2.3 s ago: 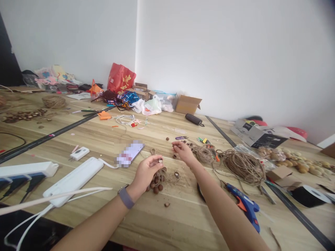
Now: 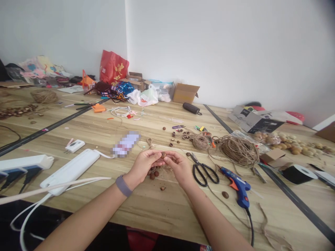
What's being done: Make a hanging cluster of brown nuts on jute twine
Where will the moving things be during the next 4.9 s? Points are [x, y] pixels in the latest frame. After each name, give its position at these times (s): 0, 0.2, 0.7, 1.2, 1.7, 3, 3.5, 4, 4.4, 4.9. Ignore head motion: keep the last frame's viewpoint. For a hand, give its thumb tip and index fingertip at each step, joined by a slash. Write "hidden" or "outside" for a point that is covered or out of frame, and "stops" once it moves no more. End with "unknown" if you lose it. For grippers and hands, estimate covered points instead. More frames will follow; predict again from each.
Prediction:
round brown nut: [164, 128] [164, 128] [164, 128] [164, 128] [164, 128] [164, 128] [164, 128] [164, 128] [163, 127] [173, 137]
small brown nut shell piece: [164, 155] [164, 155] [165, 155] [163, 156] [163, 158] [165, 154] [165, 154] [172, 144] hidden hidden
left hand: [164, 152]/[163, 154] [164, 152]/[163, 156] [165, 156]/[164, 153] [162, 155]/[159, 155] [163, 156]/[158, 158] [165, 158]/[163, 152] [165, 157]/[163, 152] [162, 155]/[161, 150] stops
right hand: [163, 157]/[162, 154] [163, 158]/[163, 155] [163, 157]/[165, 158] [164, 158]/[162, 156] [164, 158]/[161, 156] [165, 157]/[164, 154] [165, 156]/[163, 152] [173, 145]/[171, 143] [159, 126]/[160, 123] [175, 138]/[172, 135]

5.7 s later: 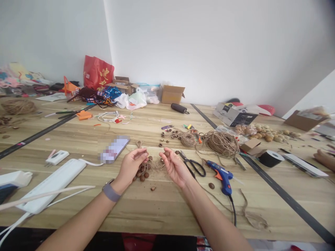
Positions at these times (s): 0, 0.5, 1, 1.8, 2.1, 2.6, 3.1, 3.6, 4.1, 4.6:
round brown nut: [166, 154] [169, 156] [163, 154] [158, 145] [151, 138] [146, 138] stops
dark nut shell piece: hidden hidden hidden hidden hidden hidden hidden hidden [174, 132] [156, 138]
right hand: [168, 152]/[167, 149] [174, 152]/[169, 156] [162, 158]/[165, 150] [155, 148]/[157, 144] [152, 139]/[150, 137] [160, 136]/[158, 135] [174, 132]/[173, 136] [174, 132]/[176, 130] [175, 133]/[172, 133] [156, 137]/[153, 136]

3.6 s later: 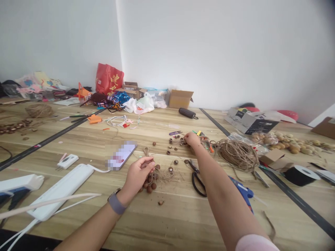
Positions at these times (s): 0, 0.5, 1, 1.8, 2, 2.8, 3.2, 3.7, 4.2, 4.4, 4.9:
black scissors: [196, 177] [196, 177] [196, 177] [196, 177] [196, 177] [196, 178] [207, 174] [163, 176] [162, 180] stops
brown nut shell half with pale inside: hidden hidden [155, 164] [157, 166] [157, 166] [148, 175] hidden hidden hidden hidden hidden
dark nut shell piece: hidden [181, 139] [164, 146] [162, 161] [161, 163] [156, 166] [156, 164] [154, 161] [156, 164] stops
left hand: [155, 162]/[154, 158] [156, 163]/[154, 159] [155, 164]/[157, 158] [158, 163]/[160, 161] [158, 162]/[160, 162] [158, 165]/[155, 167] [158, 166]/[156, 162] [156, 163]/[154, 159] [157, 166]/[155, 161] [158, 166]/[155, 161] [159, 167]/[158, 164]
right hand: [182, 138]/[184, 136] [182, 140]/[180, 139] [164, 145]/[161, 143] [162, 165]/[159, 159] [160, 165]/[158, 161] [200, 181]/[200, 175] [201, 171]/[202, 163] [160, 171]/[162, 163] [156, 176]/[161, 167] [156, 176]/[161, 167] [154, 178]/[160, 168]

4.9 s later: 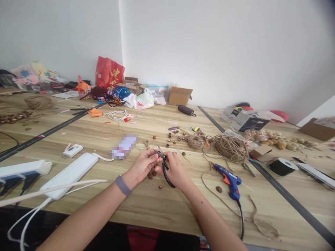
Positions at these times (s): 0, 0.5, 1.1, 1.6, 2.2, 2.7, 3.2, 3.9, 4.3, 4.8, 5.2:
black scissors: [165, 165] [166, 165] [166, 165] [166, 165] [167, 166] [166, 168] [166, 167] [165, 169] [165, 171] stops
left hand: [161, 155]/[159, 153] [161, 154]/[160, 154] [161, 154]/[158, 157] [161, 155]/[160, 155] [163, 157]/[160, 156] [164, 157]/[161, 157] [163, 155]/[160, 156] [160, 154]/[157, 161] stops
right hand: [155, 166]/[161, 158] [156, 166]/[160, 159] [156, 166]/[161, 157] [157, 165]/[163, 156] [157, 166]/[163, 159] [158, 163]/[163, 161] [160, 163]/[164, 162] [157, 166]/[163, 162] [159, 170]/[160, 164] [158, 167]/[158, 165] [159, 164]/[158, 165]

